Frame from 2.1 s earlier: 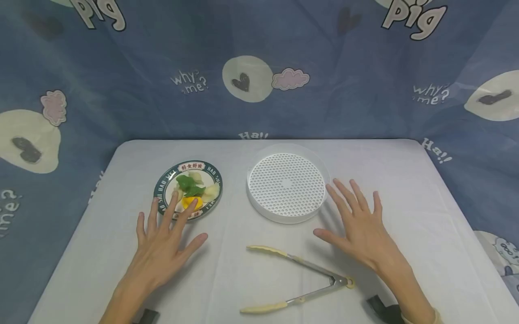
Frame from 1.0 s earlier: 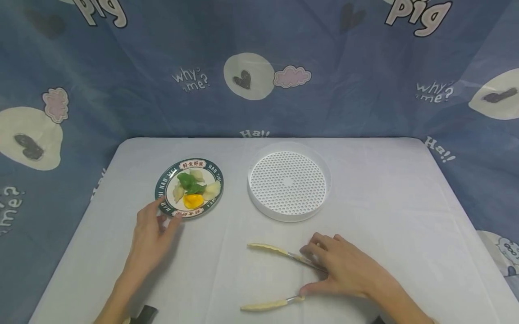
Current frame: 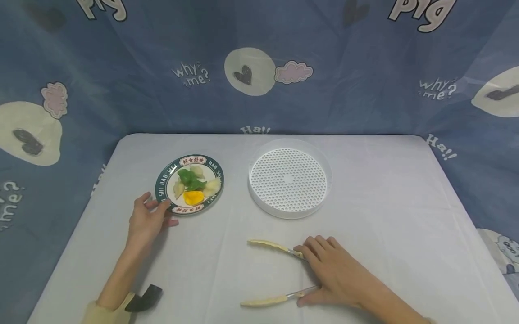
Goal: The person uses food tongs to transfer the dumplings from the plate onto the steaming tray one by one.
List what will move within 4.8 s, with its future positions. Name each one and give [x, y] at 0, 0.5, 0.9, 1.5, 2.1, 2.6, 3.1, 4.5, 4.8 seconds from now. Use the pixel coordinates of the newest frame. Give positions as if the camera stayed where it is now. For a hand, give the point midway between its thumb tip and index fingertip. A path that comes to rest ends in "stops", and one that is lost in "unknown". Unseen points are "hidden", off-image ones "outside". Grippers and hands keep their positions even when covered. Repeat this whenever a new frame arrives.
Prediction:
metal tongs with yellow tips: [297, 274] [291, 270] [279, 260] [256, 212] [246, 193] [246, 190] [240, 190] [250, 189] [264, 185]
white dumpling: [212, 186] [212, 186] [212, 186] [212, 186] [212, 186] [212, 186] [212, 188] [217, 185] [230, 180]
right hand: [287, 274] [283, 271] [273, 260] [251, 216] [241, 197] [240, 194] [235, 193] [244, 192] [259, 188]

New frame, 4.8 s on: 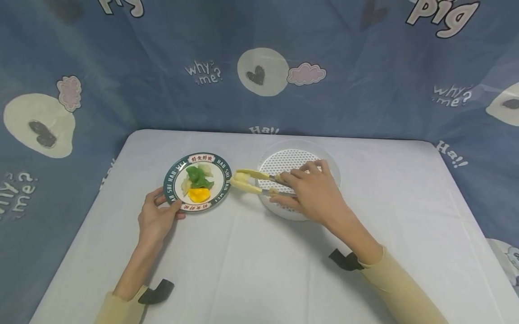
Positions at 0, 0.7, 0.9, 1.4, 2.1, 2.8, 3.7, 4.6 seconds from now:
metal tongs with yellow tips: [272, 185] [301, 181] [302, 181] [304, 180] [276, 184] [243, 199] [231, 195] [229, 193]
white dumpling: [239, 179] [269, 170] [272, 169] [265, 179] stops
right hand: [267, 189] [296, 186] [298, 186] [301, 186] [272, 189] [239, 203] [226, 197] [226, 196]

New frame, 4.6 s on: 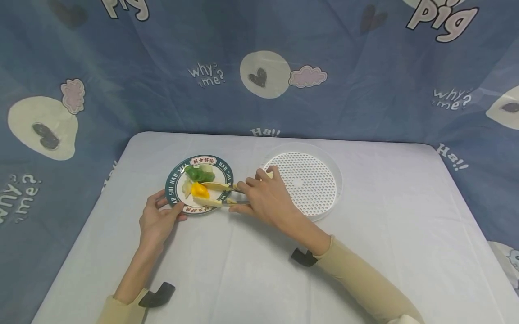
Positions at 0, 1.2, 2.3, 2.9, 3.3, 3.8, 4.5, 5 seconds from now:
metal tongs with yellow tips: [231, 195] [248, 195] [297, 182] [310, 176] [312, 175] [305, 176] [268, 184] [250, 192]
yellow dumpling: [200, 191] [212, 186] [262, 166] [276, 156] [278, 154] [270, 164] stops
right hand: [228, 198] [244, 198] [294, 187] [308, 181] [310, 180] [301, 181] [266, 190] [247, 196]

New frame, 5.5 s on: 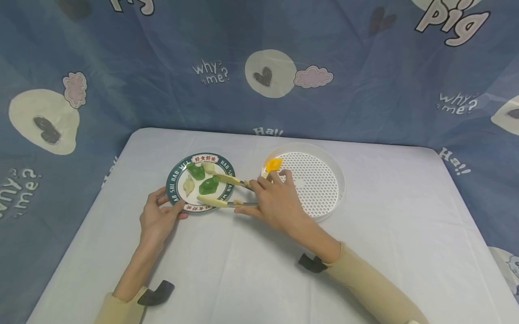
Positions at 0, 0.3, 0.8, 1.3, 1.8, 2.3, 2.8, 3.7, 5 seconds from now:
metal tongs with yellow tips: [238, 194] [235, 193] [236, 191] [239, 191] [244, 186] [276, 176] [300, 173] [303, 172] [259, 179]
green dumpling: [208, 186] [208, 186] [217, 183] [220, 184] [228, 177] [259, 165] [286, 160] [291, 161] [291, 161]
right hand: [237, 199] [235, 198] [234, 197] [234, 194] [242, 190] [271, 180] [297, 177] [298, 177] [258, 185]

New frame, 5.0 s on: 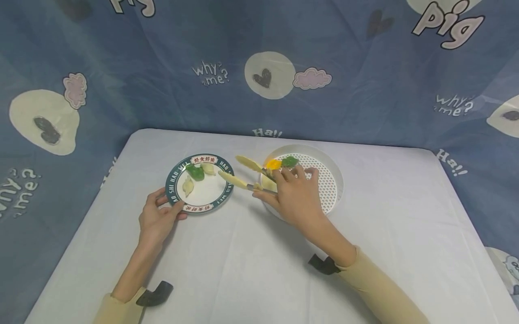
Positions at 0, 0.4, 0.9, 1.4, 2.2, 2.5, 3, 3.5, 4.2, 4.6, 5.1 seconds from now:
metal tongs with yellow tips: [259, 180] [247, 180] [237, 179] [234, 176] [235, 177] [237, 179] [256, 179] [273, 180] [284, 181] [297, 179] [308, 176]
white dumpling: [208, 169] [208, 169] [208, 169] [208, 169] [209, 169] [211, 169] [228, 168] [250, 168] [260, 169] [274, 167] [282, 181]
right hand: [257, 186] [244, 183] [235, 182] [230, 181] [232, 180] [235, 182] [252, 182] [270, 182] [282, 184] [295, 184] [304, 182]

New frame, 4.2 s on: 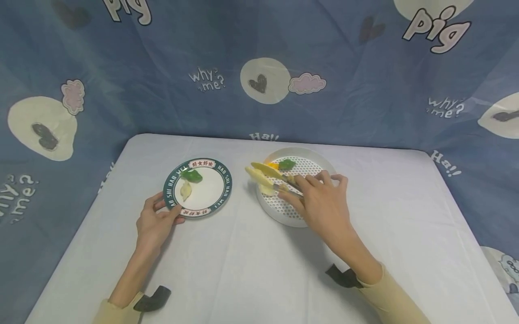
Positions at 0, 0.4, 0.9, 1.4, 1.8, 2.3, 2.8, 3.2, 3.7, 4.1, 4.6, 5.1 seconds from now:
metal tongs with yellow tips: [281, 184] [294, 181] [304, 178] [289, 181] [268, 184] [238, 190] [222, 198] [216, 197] stops
white dumpling: [256, 172] [270, 169] [278, 183] stops
right hand: [278, 187] [291, 187] [300, 184] [285, 185] [266, 190] [237, 196] [220, 201] [215, 202] [211, 202] stops

